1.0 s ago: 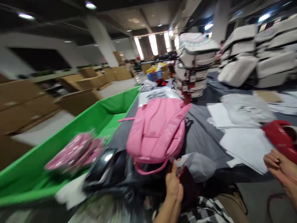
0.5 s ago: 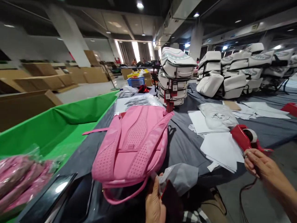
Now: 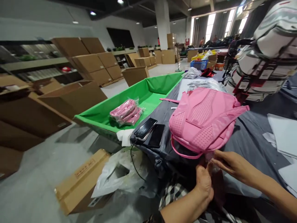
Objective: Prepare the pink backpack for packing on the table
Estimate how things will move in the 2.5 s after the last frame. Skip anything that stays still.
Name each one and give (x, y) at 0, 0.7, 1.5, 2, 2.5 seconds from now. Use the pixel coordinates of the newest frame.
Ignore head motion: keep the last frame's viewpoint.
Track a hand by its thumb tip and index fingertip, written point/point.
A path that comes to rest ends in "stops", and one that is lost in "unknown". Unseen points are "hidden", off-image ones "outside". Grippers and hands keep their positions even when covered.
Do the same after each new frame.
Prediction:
pink backpack: (204, 121) (204, 121) (203, 122) (195, 123) (202, 120)
right hand: (213, 162)/(218, 168) (211, 157)/(212, 162) (217, 157)/(218, 161) (213, 161)/(208, 160) (213, 162)/(214, 163)

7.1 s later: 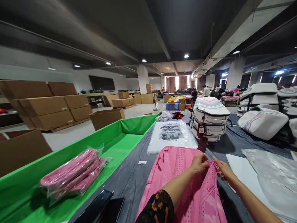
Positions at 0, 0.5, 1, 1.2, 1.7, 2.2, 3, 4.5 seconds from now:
pink backpack: (181, 189) (178, 181) (186, 171) (181, 184) (186, 215) (188, 209) (180, 206) (180, 202)
right hand: (212, 157)/(214, 164) (205, 165)/(208, 163) (211, 168)/(215, 166) (211, 160)/(214, 160) (216, 164)/(217, 162) (231, 196)/(226, 185) (228, 179)/(226, 174) (228, 216)/(219, 205)

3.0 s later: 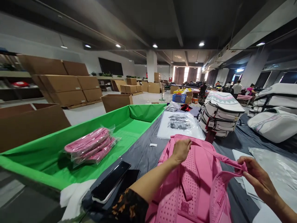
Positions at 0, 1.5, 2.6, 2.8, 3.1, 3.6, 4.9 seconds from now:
pink backpack: (193, 183) (192, 180) (194, 194) (193, 194) (194, 194) (193, 189) (195, 189)
left hand: (191, 144)/(193, 147) (218, 179)/(220, 181) (230, 191)/(220, 190) (237, 195)/(224, 192) (232, 199)/(224, 200) (229, 200)/(227, 201) (233, 192)/(244, 190)
right hand: (242, 167)/(239, 163) (235, 197)/(227, 188) (233, 194)/(227, 194) (231, 195)/(226, 196) (234, 198)/(230, 202) (235, 189)/(232, 185) (244, 192)/(245, 191)

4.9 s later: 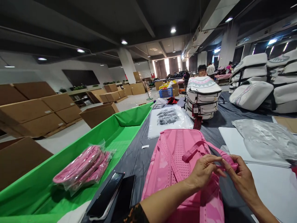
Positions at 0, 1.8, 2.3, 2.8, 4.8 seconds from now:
pink backpack: (183, 175) (177, 165) (176, 161) (180, 167) (175, 158)
right hand: (222, 163)/(226, 161) (182, 114)/(191, 115) (180, 113)/(187, 113) (182, 131)/(185, 128) unknown

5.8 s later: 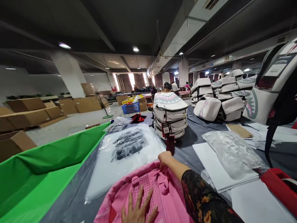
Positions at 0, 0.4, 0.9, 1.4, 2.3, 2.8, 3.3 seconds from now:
pink backpack: (146, 203) outside outside outside outside (147, 222) hidden
right hand: (158, 167)/(161, 163) (164, 211)/(159, 193) outside/(152, 213) outside (162, 193)/(156, 182) (132, 170)/(133, 171) (130, 165)/(133, 165)

